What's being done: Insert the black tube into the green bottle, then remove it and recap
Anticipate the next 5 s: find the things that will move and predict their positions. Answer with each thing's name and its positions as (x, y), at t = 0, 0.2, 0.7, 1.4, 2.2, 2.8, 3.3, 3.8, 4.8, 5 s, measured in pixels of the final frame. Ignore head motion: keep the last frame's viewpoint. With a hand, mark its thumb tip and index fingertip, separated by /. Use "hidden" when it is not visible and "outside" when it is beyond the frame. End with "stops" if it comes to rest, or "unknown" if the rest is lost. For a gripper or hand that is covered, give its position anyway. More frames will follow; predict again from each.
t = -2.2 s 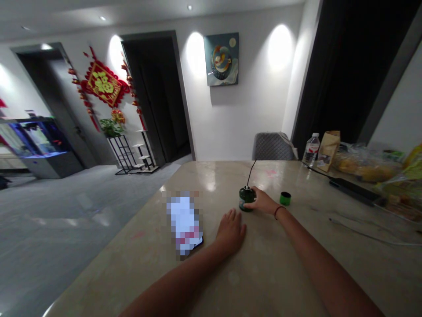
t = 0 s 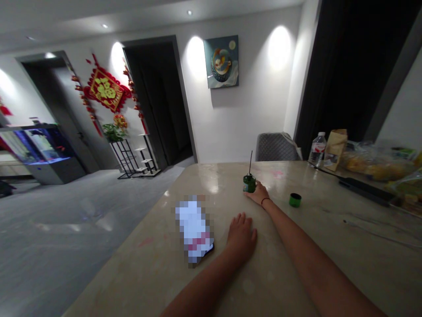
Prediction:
thin black tube: (250, 165) (250, 165) (249, 166) (248, 166) (248, 167) (248, 167) (248, 167) (254, 161) (276, 196) (275, 197)
right hand: (246, 193)/(254, 181) (247, 193)/(253, 183) (247, 194)/(253, 184) (247, 191)/(255, 179) (254, 174)/(252, 175) (252, 175)/(252, 175) (251, 173)/(250, 172) (254, 165)/(255, 164) (275, 191)/(275, 193) (274, 193)/(274, 195)

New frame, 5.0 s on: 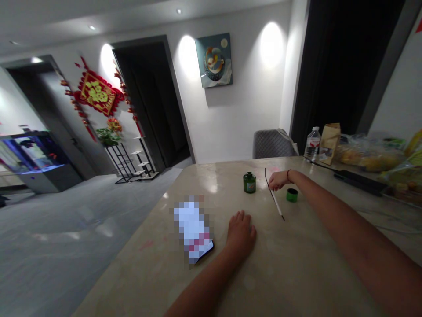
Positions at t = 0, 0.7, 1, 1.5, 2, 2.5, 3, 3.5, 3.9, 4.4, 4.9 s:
green glass bottle: (249, 183) (249, 183) (249, 183) (249, 183) (249, 183) (248, 189) (249, 203) (250, 204) (249, 204) (250, 204) (249, 199)
green bottle cap: (292, 195) (292, 195) (293, 195) (262, 168) (251, 170) (250, 175) (249, 186) (250, 188) (250, 189) (250, 189) (249, 186)
left hand: (253, 227)/(250, 218) (253, 228)/(250, 218) (253, 228)/(250, 217) (252, 228)/(250, 218) (253, 228)/(250, 218) (252, 228)/(249, 216) (253, 220)/(240, 202) (255, 215)/(246, 200) stops
right hand: (272, 189)/(271, 191) (275, 193)/(273, 193) (280, 191)/(284, 188) (258, 171)/(258, 169) (248, 175)/(247, 167) (247, 181)/(246, 171) (248, 194)/(244, 182) (246, 194)/(247, 188) (269, 172)/(272, 192) (264, 176)/(259, 182) (246, 198)/(246, 189)

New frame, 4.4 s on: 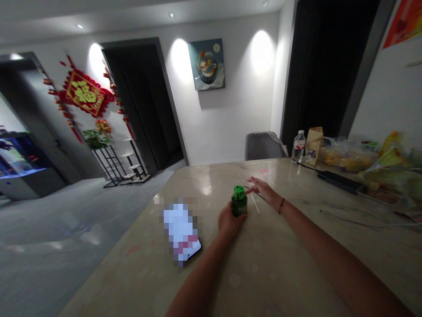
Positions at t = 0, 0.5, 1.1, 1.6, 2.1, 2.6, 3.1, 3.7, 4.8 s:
green glass bottle: (239, 206) (238, 201) (236, 196) (236, 196) (236, 196) (236, 196) (236, 196) (237, 199) (243, 216)
green bottle cap: (239, 192) (238, 188) (235, 182) (235, 182) (235, 182) (235, 182) (235, 182) (236, 185) (248, 197)
thin black tube: (256, 193) (256, 193) (256, 193) (253, 201) (260, 214) stops
short white stick: (256, 204) (256, 204) (256, 204) (250, 198) (255, 203) stops
right hand: (252, 179)/(247, 184) (235, 200)/(235, 191) (257, 207)/(261, 200) (252, 202)/(253, 200) (255, 193)/(265, 205) (252, 197)/(259, 219) (248, 184)/(245, 192) (235, 188)/(232, 181) (239, 197)/(246, 197)

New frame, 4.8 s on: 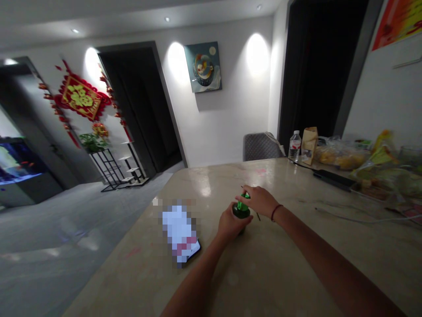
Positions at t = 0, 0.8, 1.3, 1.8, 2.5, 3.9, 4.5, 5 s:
green glass bottle: (241, 216) (242, 217) (242, 216) (242, 216) (242, 216) (240, 215) (239, 214) (232, 211)
green bottle cap: (245, 197) (245, 199) (245, 200) (244, 199) (244, 199) (261, 193) (264, 197) (264, 196)
left hand: (251, 218)/(241, 208) (252, 218)/(241, 210) (253, 219)/(241, 210) (252, 219)/(241, 209) (252, 218)/(240, 209) (251, 216)/(240, 208) (249, 215)/(238, 207) (242, 212)/(232, 204)
right hand: (236, 198)/(243, 197) (243, 200)/(243, 193) (245, 204)/(237, 192) (245, 205)/(239, 194) (242, 199)/(242, 196) (258, 196)/(259, 190) (262, 195)/(261, 185) (257, 193)/(252, 188)

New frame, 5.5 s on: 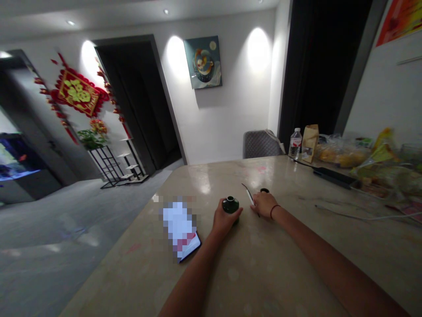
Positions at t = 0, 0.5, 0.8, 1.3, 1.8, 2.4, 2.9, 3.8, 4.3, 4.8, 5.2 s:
green glass bottle: (231, 208) (234, 204) (236, 202) stops
thin black tube: (251, 197) (251, 197) (251, 197) (251, 197) (251, 197) (251, 197) (250, 199) (249, 195) (254, 163) (248, 172) (245, 178)
short white stick: (251, 197) (248, 194) (256, 187) (240, 183) (241, 183) hidden hidden hidden hidden hidden hidden
right hand: (251, 207)/(255, 204) (254, 192)/(256, 194) (253, 176)/(253, 178) (243, 173)/(243, 173) (242, 175)/(243, 175) (236, 190)/(236, 190) (251, 198)/(251, 199) (254, 201)/(253, 202) (247, 174)/(248, 173) (241, 184)/(242, 182) (243, 182)/(242, 183)

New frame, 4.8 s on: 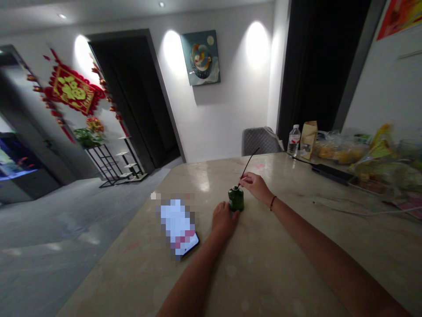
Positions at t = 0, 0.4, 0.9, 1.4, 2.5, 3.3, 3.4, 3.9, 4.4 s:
green glass bottle: (236, 199) (237, 200) (236, 199) (236, 199) (229, 183) stops
thin black tube: (245, 169) (243, 175) (241, 175) (241, 175) (234, 164) (231, 167) (232, 167) (230, 168) (228, 169)
left hand: (237, 211)/(231, 204) (237, 211)/(231, 205) (237, 212)/(232, 205) (226, 214)/(228, 201) stops
right hand: (239, 181)/(240, 180) (241, 179)/(240, 180) (237, 201)/(235, 188) (239, 212)/(235, 196) (229, 194)/(230, 181) (228, 194)/(232, 181) (228, 193)/(232, 181) (227, 194)/(232, 180) (228, 194)/(230, 184)

